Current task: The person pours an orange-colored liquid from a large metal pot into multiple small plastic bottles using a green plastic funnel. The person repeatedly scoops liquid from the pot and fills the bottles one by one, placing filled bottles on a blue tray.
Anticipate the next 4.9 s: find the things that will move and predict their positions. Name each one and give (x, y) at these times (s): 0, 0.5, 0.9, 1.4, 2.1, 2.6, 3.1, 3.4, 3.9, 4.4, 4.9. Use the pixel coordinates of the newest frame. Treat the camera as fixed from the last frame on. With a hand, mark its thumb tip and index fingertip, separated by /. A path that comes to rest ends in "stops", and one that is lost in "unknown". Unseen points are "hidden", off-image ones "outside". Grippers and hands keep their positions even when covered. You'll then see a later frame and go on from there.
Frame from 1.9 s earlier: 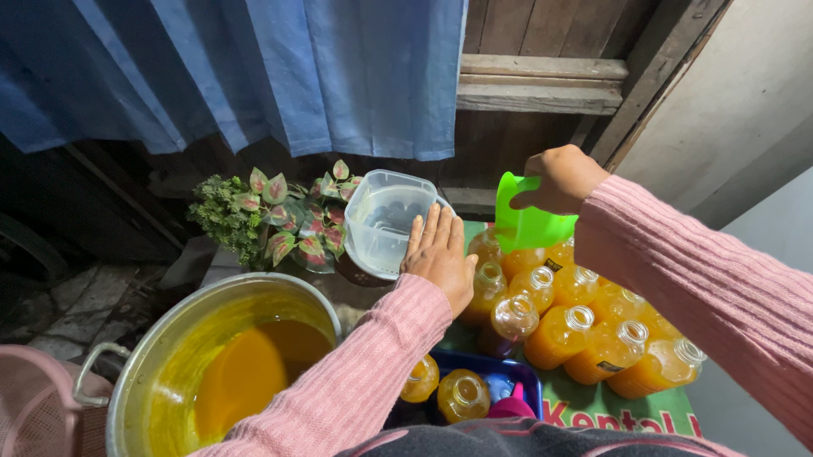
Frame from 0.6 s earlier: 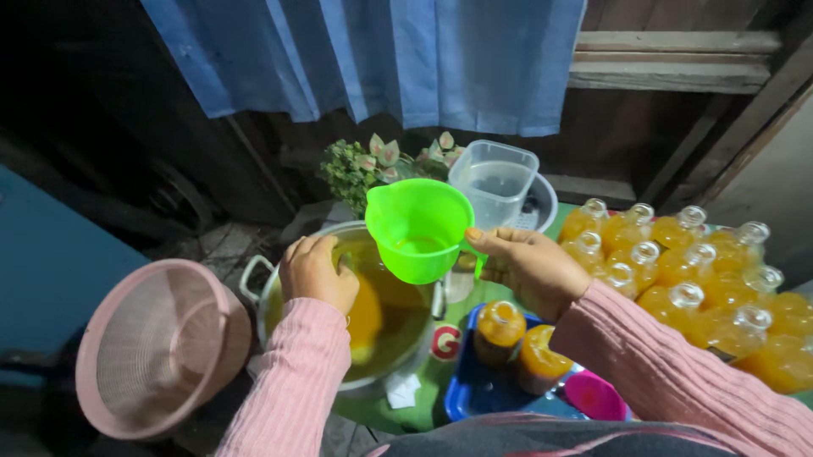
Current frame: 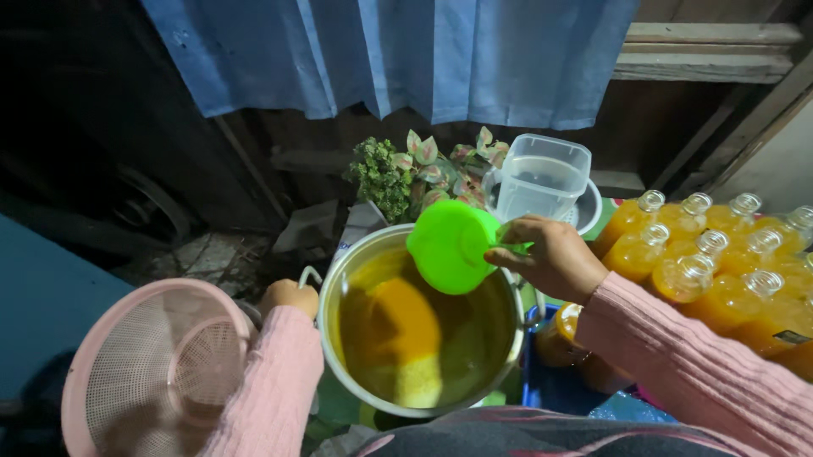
green plastic measuring cup: (453, 246) (453, 272) (428, 272) (425, 335) (447, 268) (582, 230) outside outside outside outside outside
large metal pot: (420, 320) (433, 301) (422, 299) (431, 298) (408, 305) (401, 306) stops
left hand: (317, 280)/(305, 285) (352, 232)/(349, 235) (375, 220)/(370, 225) (402, 212)/(390, 224) (296, 283)/(299, 280) (440, 208)/(413, 179) (766, 225)/(737, 158) outside/(784, 168) (784, 231)/(747, 171) (743, 221)/(711, 167) (748, 223)/(716, 170)
right hand: (490, 256)/(498, 245) (477, 309)/(463, 292) (451, 299)/(444, 292) (449, 321)/(452, 311) (506, 267)/(490, 264) (681, 254)/(657, 259) outside outside outside outside outside

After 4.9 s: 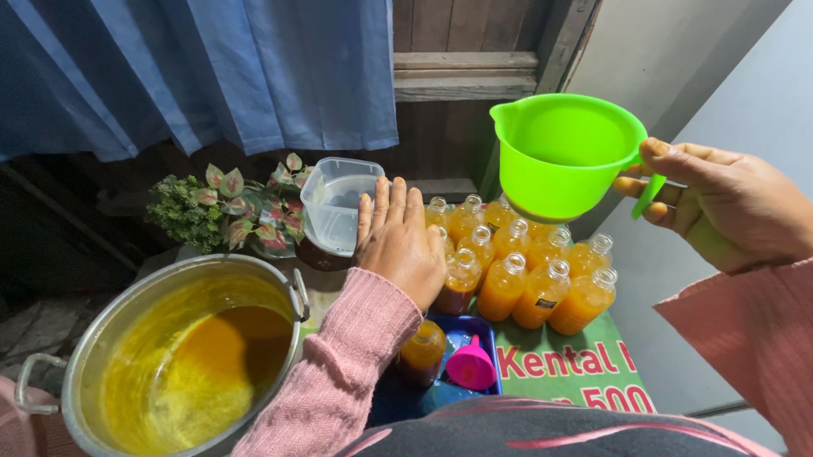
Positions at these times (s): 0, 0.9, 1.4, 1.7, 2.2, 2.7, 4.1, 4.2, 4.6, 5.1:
green plastic measuring cup: (567, 156) (511, 211) (495, 213) (490, 213) (490, 216) (486, 216) (533, 187) (543, 187) (552, 212) (546, 215)
left hand: (431, 229)/(409, 187) (410, 231)/(388, 196) (406, 230)/(386, 197) (406, 234)/(387, 201) (408, 235)/(389, 204) (408, 234)/(388, 203) (419, 230)/(397, 197) (423, 229)/(402, 197) (440, 229)/(424, 197) (447, 229)/(431, 197)
right hand: (658, 144)/(628, 155) (555, 196)/(555, 207) (527, 196)/(535, 206) (519, 198)/(530, 204) (512, 199)/(527, 202) (503, 200)/(528, 190) (584, 166)/(584, 179) (593, 167)/(593, 179) (594, 192)/(597, 204) (578, 198)/(587, 210)

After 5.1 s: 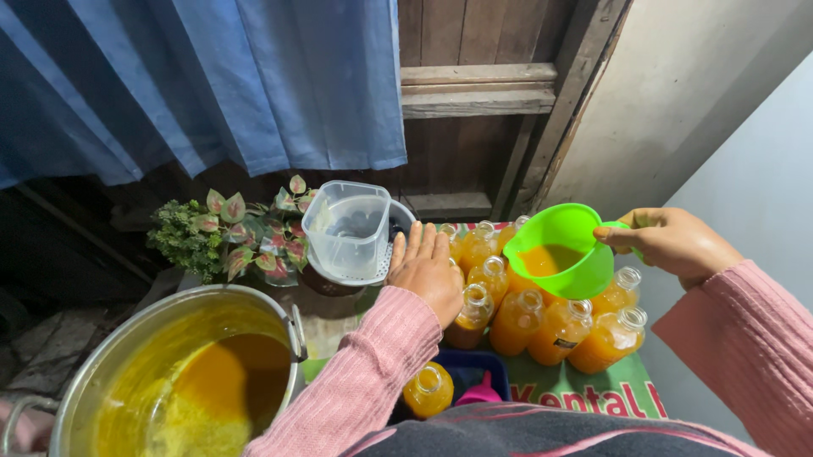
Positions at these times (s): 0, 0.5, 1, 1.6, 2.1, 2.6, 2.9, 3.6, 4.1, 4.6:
green plastic measuring cup: (563, 250) (559, 250) (561, 252) (567, 249) (610, 269) (614, 287) (611, 284) (612, 287) (614, 287) (699, 286)
right hand: (600, 234)/(610, 245) (585, 237)/(604, 238) (582, 239)/(606, 237) (619, 233)/(618, 245) (662, 257)/(666, 270) (659, 273)/(672, 283) (650, 274)/(663, 280) (641, 276)/(661, 270) (664, 273)/(672, 284) (787, 285)/(783, 298)

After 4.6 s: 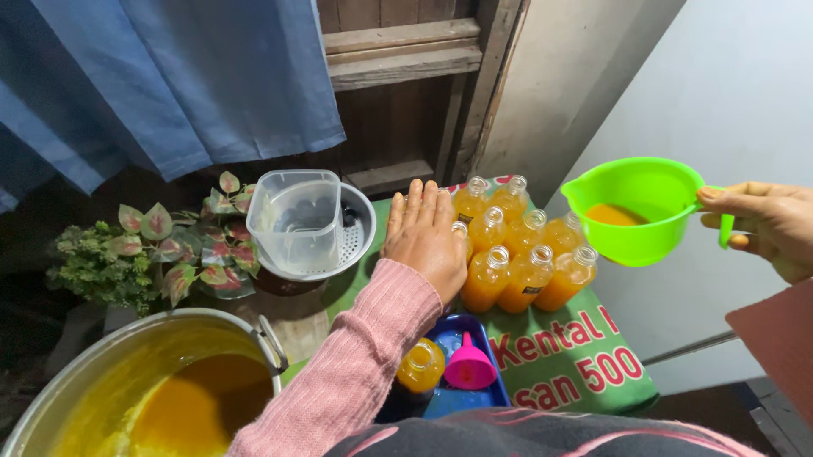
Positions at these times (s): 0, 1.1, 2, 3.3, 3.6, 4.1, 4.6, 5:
green plastic measuring cup: (635, 209) (629, 213) (621, 217) (613, 216) (637, 199) (668, 204) (665, 222) (663, 222)
left hand: (458, 233)/(440, 189) (532, 210)/(505, 171) (534, 208)/(505, 171) (532, 214)/(501, 175) (533, 213)/(502, 174) (557, 215)/(527, 175) stops
right hand: (705, 193)/(702, 205) (675, 189)/(684, 201) (650, 196)/(663, 200) (648, 194)/(659, 198) (694, 172)/(692, 181) (722, 180)/(727, 185) (697, 201)/(709, 204) (689, 207)/(708, 208)

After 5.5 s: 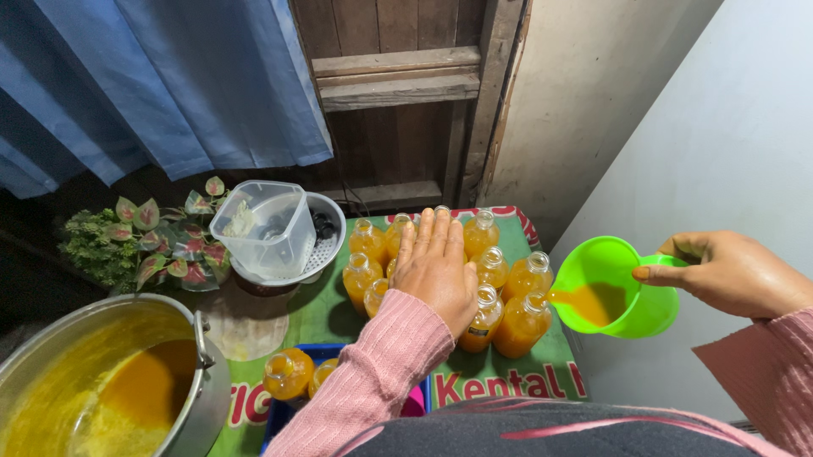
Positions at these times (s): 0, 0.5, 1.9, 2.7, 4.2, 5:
green plastic measuring cup: (615, 287) (603, 267) (554, 233) (553, 237) (451, 190) (391, 192)
left hand: (471, 262)/(451, 217) (449, 254)/(430, 211) (434, 254)/(415, 212) (428, 254)/(406, 212) (347, 225)/(327, 193) (333, 223)/(313, 192)
right hand: (633, 274)/(664, 278) (663, 249)/(667, 258) (566, 218)/(591, 215) (588, 213)/(605, 225) (471, 169)/(486, 170) (394, 173)/(411, 163)

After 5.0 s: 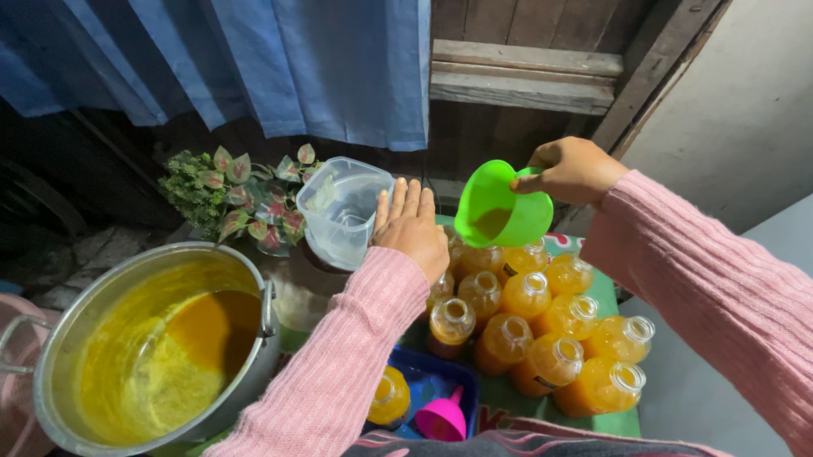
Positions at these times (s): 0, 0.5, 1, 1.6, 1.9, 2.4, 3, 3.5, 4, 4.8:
green plastic measuring cup: (503, 206) (494, 209) (501, 210) (551, 211) (550, 216) (548, 217) (594, 218) (647, 231) (609, 220) (593, 223)
left hand: (437, 227)/(422, 188) (433, 228)/(418, 190) (436, 227)/(421, 187) (463, 232)/(449, 189) unknown
right hand: (515, 187)/(532, 179) (496, 195)/(517, 181) (525, 188)/(537, 188) (568, 193)/(589, 182) (560, 201)/(583, 184) (553, 203)/(576, 183) (635, 194)/(649, 213) (685, 214)/(702, 222) (634, 205)/(655, 195) (600, 209)/(620, 190)

